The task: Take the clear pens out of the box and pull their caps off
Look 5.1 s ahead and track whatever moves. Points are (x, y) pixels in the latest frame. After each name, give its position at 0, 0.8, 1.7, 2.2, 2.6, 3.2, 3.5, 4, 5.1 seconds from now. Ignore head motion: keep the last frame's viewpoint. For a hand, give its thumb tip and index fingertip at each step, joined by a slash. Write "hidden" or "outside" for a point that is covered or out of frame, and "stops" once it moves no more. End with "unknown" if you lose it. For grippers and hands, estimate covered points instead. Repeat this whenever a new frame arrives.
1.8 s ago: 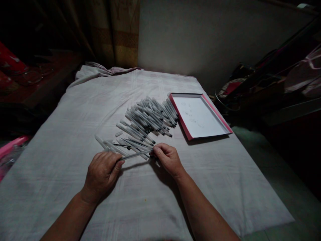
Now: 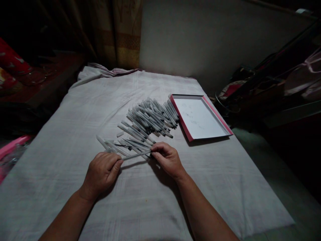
clear pen with black end: (135, 156) (134, 156) (132, 156) (130, 156) (131, 156) (118, 146) (133, 154) (139, 161) (133, 155)
left hand: (121, 160)/(120, 165) (121, 161)/(118, 170) (117, 161)/(110, 171) (116, 161)/(112, 171) (116, 162)/(115, 168) (106, 154)/(106, 154) (121, 162)/(123, 160) (127, 167)/(117, 178) (121, 147)/(124, 138)
right hand: (153, 153)/(152, 152) (151, 153)/(150, 153) (152, 153)/(149, 151) (150, 153)/(145, 152) (149, 151)/(148, 152) (148, 149)/(148, 146) (145, 153)/(148, 159) (141, 156)/(149, 169) (146, 141)/(146, 143)

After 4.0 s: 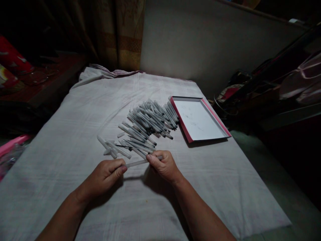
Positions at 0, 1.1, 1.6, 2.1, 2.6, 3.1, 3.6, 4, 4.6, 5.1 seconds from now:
clear pen with black end: (140, 162) (133, 156) hidden hidden hidden hidden hidden hidden hidden hidden
clear pen with black end: hidden hidden hidden (136, 138) (140, 156) stops
left hand: (128, 167)/(118, 178) (122, 147)/(125, 139) (134, 155)/(135, 145) (126, 149)/(127, 137) (127, 162)/(127, 160) stops
right hand: (142, 156)/(151, 170) (147, 142)/(146, 144) (142, 148)/(141, 148) (148, 140)/(147, 142) (155, 154)/(156, 153) (154, 154)/(154, 154) (154, 154)/(155, 153) (155, 153)/(156, 150) stops

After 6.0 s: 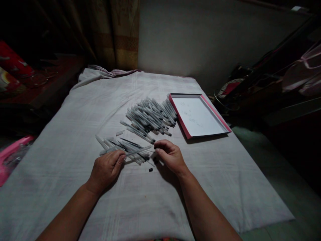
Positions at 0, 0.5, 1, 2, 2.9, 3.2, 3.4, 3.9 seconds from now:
clear pen with black end: (136, 151) (137, 151) (138, 152) (142, 156) hidden hidden hidden hidden
left hand: (123, 157)/(125, 156) (123, 156)/(125, 155) (124, 157)/(125, 156) (132, 163)/(135, 157) (106, 143)/(107, 142) (105, 143)/(107, 140) (104, 143)/(107, 141) (102, 142)/(105, 141)
right hand: (155, 150)/(154, 146) (155, 151)/(151, 150) (155, 149)/(154, 149) (148, 152)/(152, 164) (146, 151)/(144, 152) (151, 147)/(149, 147) (155, 145)/(151, 143) (155, 143)/(154, 144)

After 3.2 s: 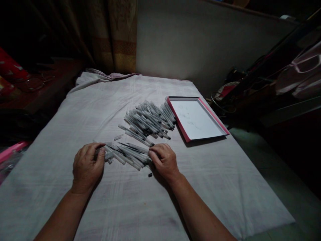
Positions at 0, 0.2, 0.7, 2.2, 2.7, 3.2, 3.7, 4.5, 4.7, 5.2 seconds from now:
clear pen with black end: (139, 139) (140, 139) (140, 139) (136, 154) (136, 154) (136, 153) (134, 153) (136, 154) (122, 148) (116, 143)
left hand: (103, 148)/(105, 146) (102, 149)/(105, 146) (99, 148)/(104, 146) (119, 160)/(120, 157) (119, 160)/(120, 157) (120, 160)/(120, 157) (116, 160)/(118, 159) (117, 159)/(118, 157) (106, 154)/(107, 152) (100, 152)/(100, 151)
right hand: (151, 151)/(148, 151) (154, 149)/(151, 147) (155, 147)/(153, 148) (153, 153)/(154, 152) (154, 152)/(154, 151) (153, 152)/(153, 149) (158, 150)/(156, 148) (157, 149)/(156, 151) (166, 142)/(166, 144) (159, 149)/(157, 150)

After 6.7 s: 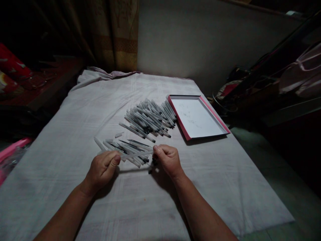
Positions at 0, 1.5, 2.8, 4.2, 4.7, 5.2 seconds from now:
clear pen with black end: (137, 132) (138, 133) (138, 152) stops
left hand: (119, 157)/(117, 165) (100, 141)/(103, 138) (124, 159)/(124, 155) (125, 159)/(125, 154) (124, 159)/(124, 157) (124, 159)/(124, 157)
right hand: (153, 146)/(154, 160) (155, 142)/(154, 141) (152, 151)/(153, 148) (152, 153)/(153, 148) (153, 152)/(154, 148) (153, 153)/(154, 151)

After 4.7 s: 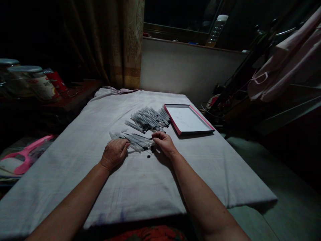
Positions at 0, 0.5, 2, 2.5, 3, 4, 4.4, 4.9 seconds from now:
clear pen with black end: hidden hidden (135, 127) (135, 127) (135, 127) (134, 127) (136, 137) (140, 144)
right hand: (151, 138)/(152, 137) (151, 139)/(152, 140) (152, 138)/(152, 140) (147, 135)/(153, 146) (161, 125)/(161, 135) (142, 130)/(143, 131) (148, 135)/(147, 140) (151, 138)/(152, 143)

